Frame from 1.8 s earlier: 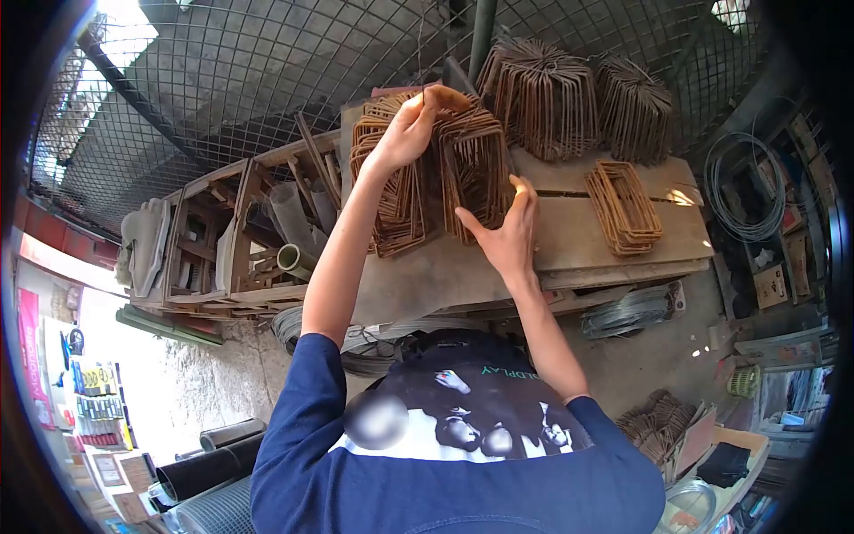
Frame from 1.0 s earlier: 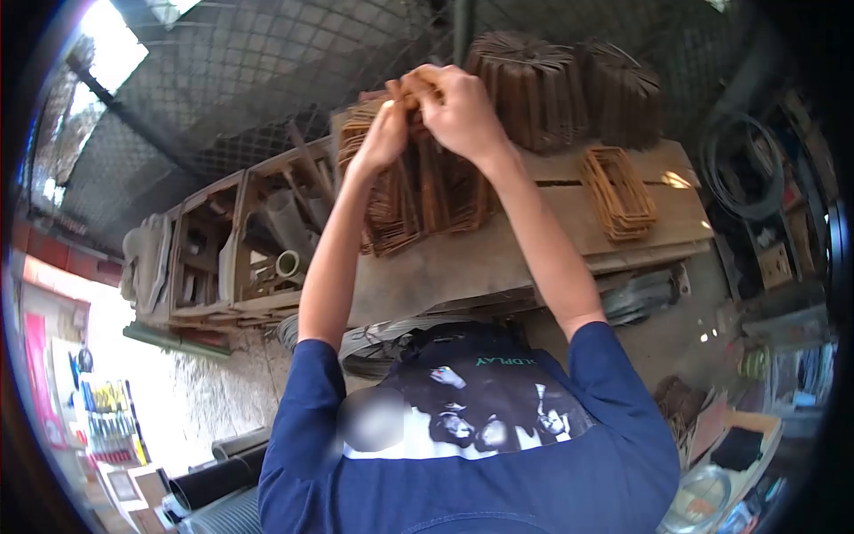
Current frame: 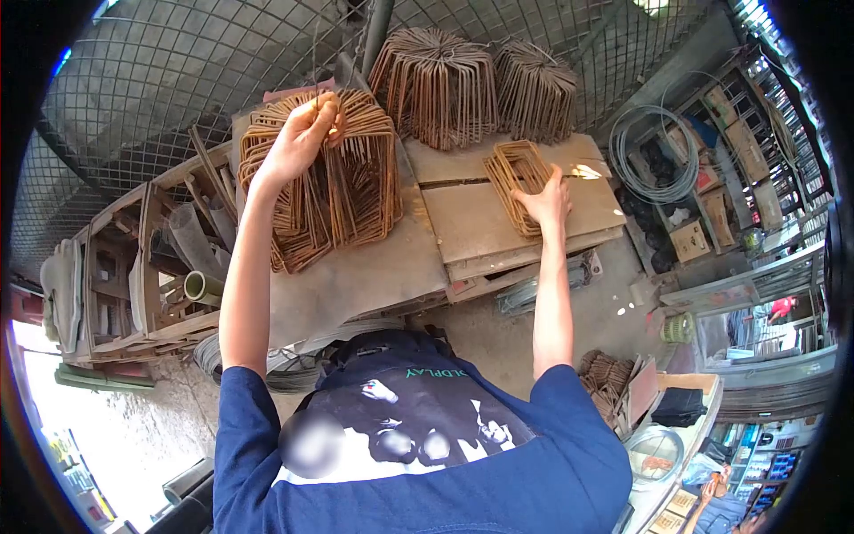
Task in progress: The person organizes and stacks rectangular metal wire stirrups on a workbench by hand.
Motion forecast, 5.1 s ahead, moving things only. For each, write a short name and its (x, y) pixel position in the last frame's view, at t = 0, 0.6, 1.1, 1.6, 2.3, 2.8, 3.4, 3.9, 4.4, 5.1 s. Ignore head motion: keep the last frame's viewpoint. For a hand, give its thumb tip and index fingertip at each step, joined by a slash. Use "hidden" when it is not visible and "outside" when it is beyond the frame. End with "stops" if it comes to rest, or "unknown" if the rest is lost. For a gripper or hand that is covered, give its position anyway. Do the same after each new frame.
thin dark tie wire: (316, 83) hidden hidden (303, 87) (312, 65) (309, 71) (319, 76) (321, 80) hidden hidden
rusty rectangular wire stirrup: (526, 182) (561, 86) (392, 135) (362, 186) (367, 179) hidden hidden hidden hidden hidden
rusty rectangular wire stirrup: hidden hidden hidden hidden hidden hidden (528, 177) (525, 176) (473, 86) (380, 194)
left hand: (333, 102)/(334, 125) (350, 120)/(341, 129) (315, 89)/(340, 103) (324, 92)/(335, 150) (315, 73)/(320, 124) (314, 83)/(316, 130) (325, 84)/(322, 132) (328, 85)/(322, 132) (335, 87)/(349, 130) (312, 74)/(339, 83)
right hand: (515, 193)/(555, 165) (553, 124)/(586, 101) (383, 194)/(446, 139) (339, 235)/(393, 186) (340, 207)/(398, 152) (457, 183)/(510, 157) (521, 196)/(561, 161) (525, 189)/(564, 154) (489, 169)/(544, 102) (371, 243)/(418, 205)

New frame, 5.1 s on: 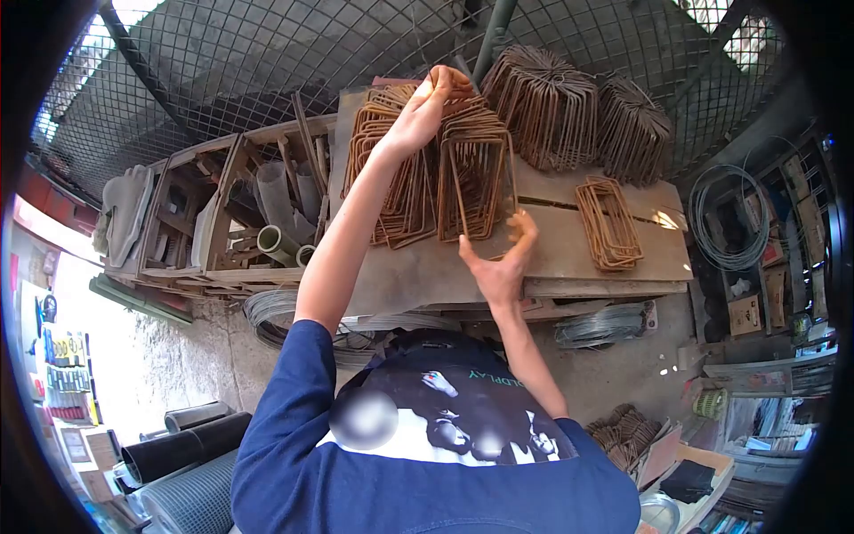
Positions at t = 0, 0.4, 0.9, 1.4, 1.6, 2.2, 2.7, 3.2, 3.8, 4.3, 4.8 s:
large bundle of rusty rectangular stirrups: (424, 164) (424, 168) (430, 164) (414, 174) (413, 176) (411, 178) (405, 188) (404, 184) (409, 172) (395, 139) (399, 149)
thin dark tie wire: hidden (432, 84) (440, 70) (431, 70) (430, 79) (443, 97) (435, 108) (428, 131) (433, 104) (398, 67) (419, 87)
left hand: (444, 69)/(465, 83) (445, 80)/(443, 123) (415, 38)/(410, 90) (427, 64)/(444, 102) (465, 96)/(465, 112) (467, 86)/(452, 122) (445, 68)/(415, 46) (364, 162)/(356, 116) (383, 191)/(344, 165) (358, 162)/(340, 153) (372, 182)/(354, 172)
right hand: (464, 239)/(516, 214) (471, 158)/(485, 135) (457, 54)/(457, 69) (434, 78)/(429, 79) (456, 69)/(442, 69) (433, 162)/(473, 119) (423, 95)/(424, 125) (452, 57)/(466, 106) (459, 32)/(465, 71) outside/(410, 23) (421, 9)/(446, 47)

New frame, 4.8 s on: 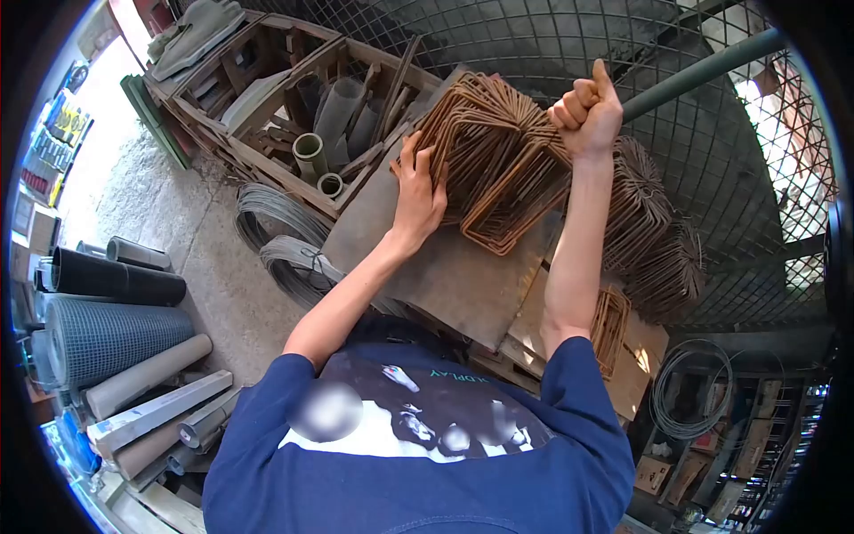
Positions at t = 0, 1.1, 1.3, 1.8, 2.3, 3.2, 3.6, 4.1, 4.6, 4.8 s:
large bundle of rusty rectangular stirrups: (494, 160) (480, 177) stops
thin dark tie wire: (551, 123) (533, 153) (532, 155) (525, 138) (540, 120) hidden hidden hidden hidden hidden
left hand: (445, 168)/(436, 148) (439, 153)/(428, 127) (443, 150)/(441, 111) (455, 146)/(446, 97) (544, 142)/(545, 135) (553, 144)/(556, 138) (554, 142)/(561, 139) (555, 153)/(561, 148) (555, 146)/(558, 143) (554, 146)/(557, 142)
right hand: (605, 63)/(599, 111) (601, 107)/(575, 156) (599, 115)/(567, 162) (586, 76)/(565, 128) (588, 58)/(568, 106) (482, 203)/(560, 202) (356, 210)/(427, 178) (365, 229)/(418, 185) (464, 212)/(546, 228) (472, 205)/(547, 227)

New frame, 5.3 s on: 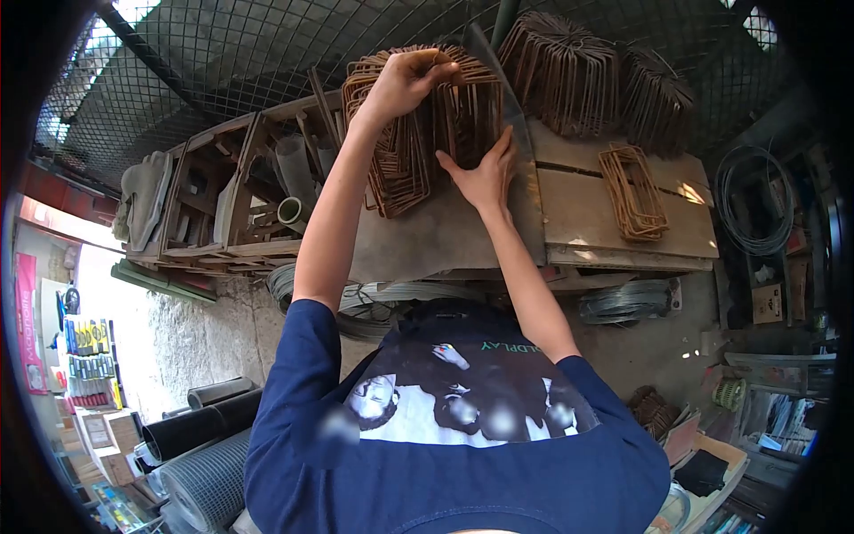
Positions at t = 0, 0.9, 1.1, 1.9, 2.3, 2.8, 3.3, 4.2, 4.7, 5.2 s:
large bundle of rusty rectangular stirrups: (423, 128) (435, 123) (432, 121) (422, 119) (412, 120) (413, 124) (443, 121) (455, 116) (448, 113) (437, 109)
thin dark tie wire: hidden (432, 37) (429, 41) hidden hidden hidden hidden (454, 11) hidden hidden
rusty rectangular wire stirrup: hidden (630, 188) (628, 184) (516, 25) (487, 125) (471, 135) hidden hidden hidden hidden
rusty rectangular wire stirrup: hidden hidden hidden hidden hidden hidden hidden (634, 181) (652, 168) outside
left hand: (453, 68)/(455, 67) (451, 68)/(454, 72) (449, 69)/(454, 73) (458, 73)/(458, 76) (434, 45)/(455, 52) (438, 47)/(460, 66) (443, 50)/(456, 55) (452, 59)/(458, 69) (453, 62)/(457, 72) (464, 65)/(467, 74)
right hand: (443, 155)/(515, 128) (612, 194)/(649, 172) (612, 195)/(647, 167) (494, 49)/(547, 11) (459, 144)/(508, 109) (473, 86)/(467, 77) (454, 11)/(448, 17) (627, 193)/(663, 183) (645, 176)/(674, 170) (584, 49)/(607, 27)

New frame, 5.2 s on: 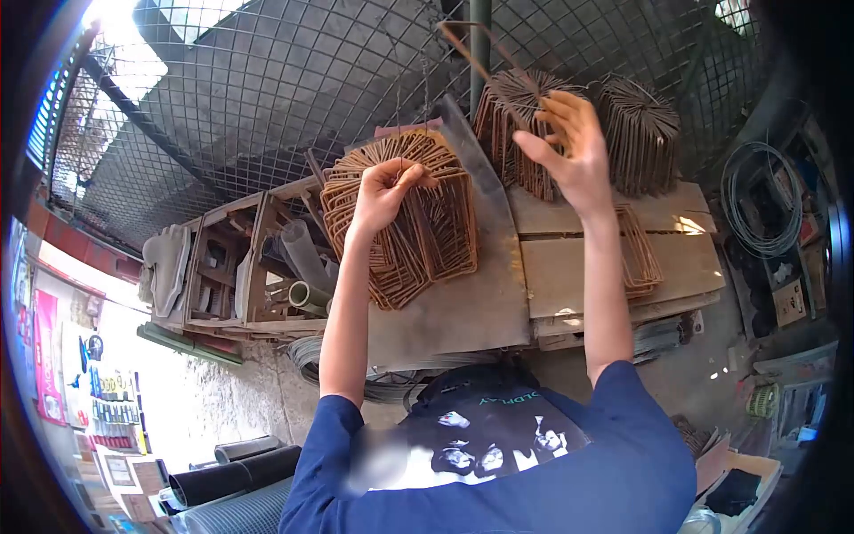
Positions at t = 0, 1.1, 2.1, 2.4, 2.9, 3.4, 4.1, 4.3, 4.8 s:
large bundle of rusty rectangular stirrups: (400, 216) (395, 222) (394, 232) stops
rusty rectangular wire stirrup: (496, 80) (442, 231) hidden hidden hidden hidden hidden hidden hidden
left hand: (419, 167)/(426, 173) (386, 155)/(414, 162) (417, 161)/(424, 165) (409, 160)/(417, 167) (409, 162)/(417, 167) (420, 164)/(429, 154) (410, 165)/(419, 159) stops
right hand: (521, 139)/(553, 93) (436, 223)/(452, 193) (401, 228)/(444, 161) (411, 219)/(434, 167) (413, 222)/(431, 171) (407, 201)/(419, 163) (407, 216)/(438, 167) (414, 220)/(450, 171) (412, 210)/(456, 165)

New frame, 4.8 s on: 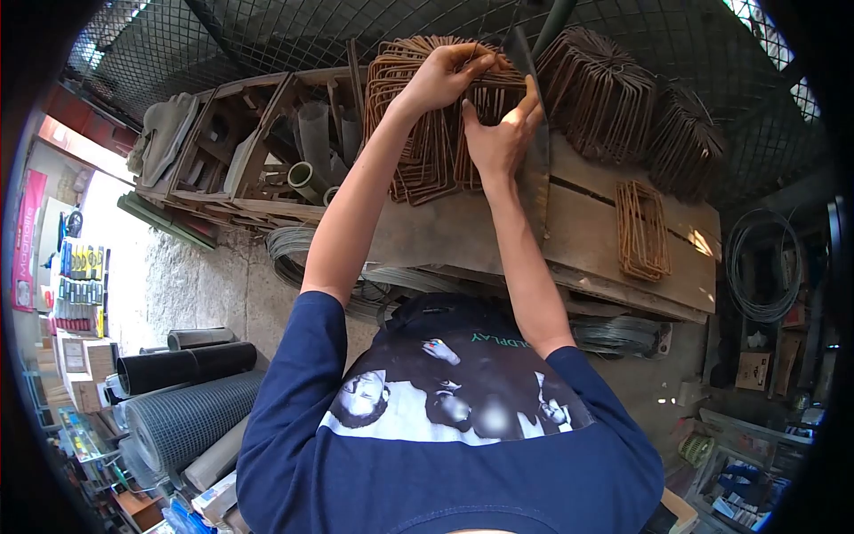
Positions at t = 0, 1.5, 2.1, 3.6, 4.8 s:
large bundle of rusty rectangular stirrups: (443, 119) (445, 124) (445, 122) (451, 115) (455, 106)
rusty rectangular wire stirrup: hidden hidden hidden (645, 230) (621, 44)
left hand: (492, 60)/(498, 61) (487, 59)/(482, 47) (490, 59)/(490, 47) (485, 72)/(491, 82) (489, 74)/(494, 80)
right hand: (467, 105)/(529, 78) (451, 94)/(494, 69) (465, 104)/(504, 76) (637, 238)/(673, 229) (625, 95)/(651, 80)

